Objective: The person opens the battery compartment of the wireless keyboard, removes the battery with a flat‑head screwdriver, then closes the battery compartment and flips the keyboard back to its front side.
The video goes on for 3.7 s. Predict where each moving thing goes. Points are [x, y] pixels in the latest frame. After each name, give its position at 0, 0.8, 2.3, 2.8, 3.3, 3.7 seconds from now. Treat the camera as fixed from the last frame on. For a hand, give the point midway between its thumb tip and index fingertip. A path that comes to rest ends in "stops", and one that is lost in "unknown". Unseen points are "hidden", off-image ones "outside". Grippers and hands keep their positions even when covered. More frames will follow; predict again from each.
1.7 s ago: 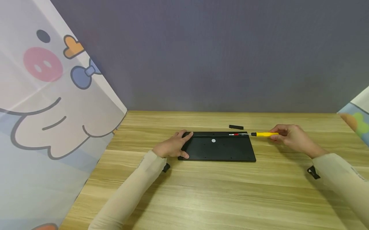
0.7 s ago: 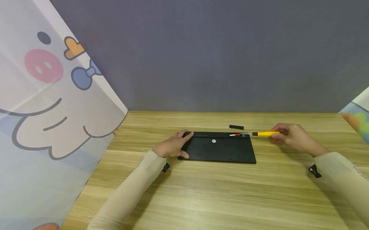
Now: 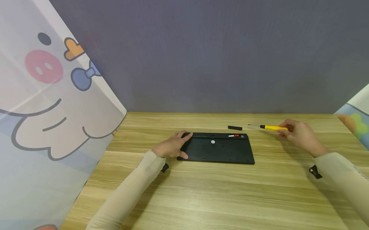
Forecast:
yellow-handled screwdriver: [268, 127] [269, 130] [267, 137] stops
right hand: [283, 131] [281, 137] [275, 147] [273, 143] [259, 142] [251, 147]

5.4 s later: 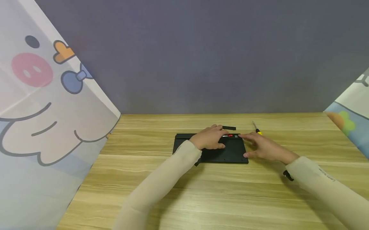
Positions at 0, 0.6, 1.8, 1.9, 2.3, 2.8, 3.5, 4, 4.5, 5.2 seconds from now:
small red and silver battery: [228, 135] hidden [229, 136] [228, 136] [229, 136] [229, 135] [228, 134] [228, 131] [218, 125] [197, 121]
left hand: [229, 142] [234, 141] [235, 138] [235, 138] [233, 139] [233, 139] [233, 138] [232, 133] [221, 127] [200, 120]

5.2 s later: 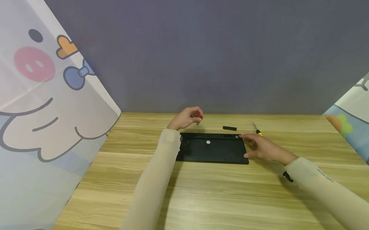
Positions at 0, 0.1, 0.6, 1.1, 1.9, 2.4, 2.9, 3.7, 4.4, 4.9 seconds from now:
small red and silver battery: [199, 120] [197, 121] [180, 125] stops
left hand: [202, 120] [198, 120] [181, 122] [179, 125] [180, 124] [177, 122] [177, 124] [179, 140] [180, 147] [180, 148]
right hand: [244, 148] [244, 148] [244, 148] [244, 148] [245, 148] [245, 148] [245, 148] [246, 148] [246, 148] [241, 136]

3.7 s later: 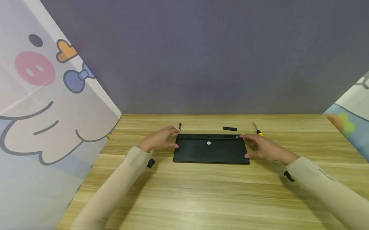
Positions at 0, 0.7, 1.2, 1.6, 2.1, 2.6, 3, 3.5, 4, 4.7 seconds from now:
black battery cover: [230, 128] [230, 128] [230, 128] [230, 128] [229, 128] [230, 129] [232, 130] [231, 135] stops
left hand: [178, 141] [179, 148] stops
right hand: [245, 148] [245, 148] [241, 136] [235, 128] [233, 131] [234, 129] [236, 130] [235, 136] [234, 137] [234, 141]

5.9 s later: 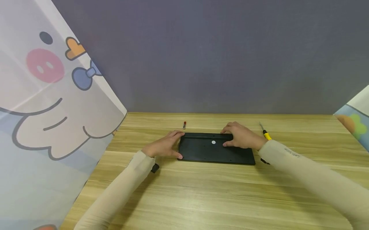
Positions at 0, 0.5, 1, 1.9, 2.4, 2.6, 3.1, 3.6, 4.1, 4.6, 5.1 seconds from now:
black wireless keyboard: [217, 148] [217, 148] [217, 149] [214, 143] [209, 131] [209, 130] [208, 123] [221, 122] [229, 122] [233, 123] [236, 123]
right hand: [224, 141] [215, 144] [202, 150] [198, 143] [200, 127] [202, 124] [207, 118] [223, 117] [234, 117] [247, 108] [249, 108]

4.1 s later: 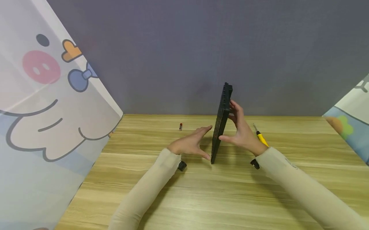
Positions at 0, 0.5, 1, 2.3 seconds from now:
black wireless keyboard: [222, 123] [227, 124] [229, 124] [227, 131]
right hand: [227, 117] [238, 109] [241, 108] [251, 121]

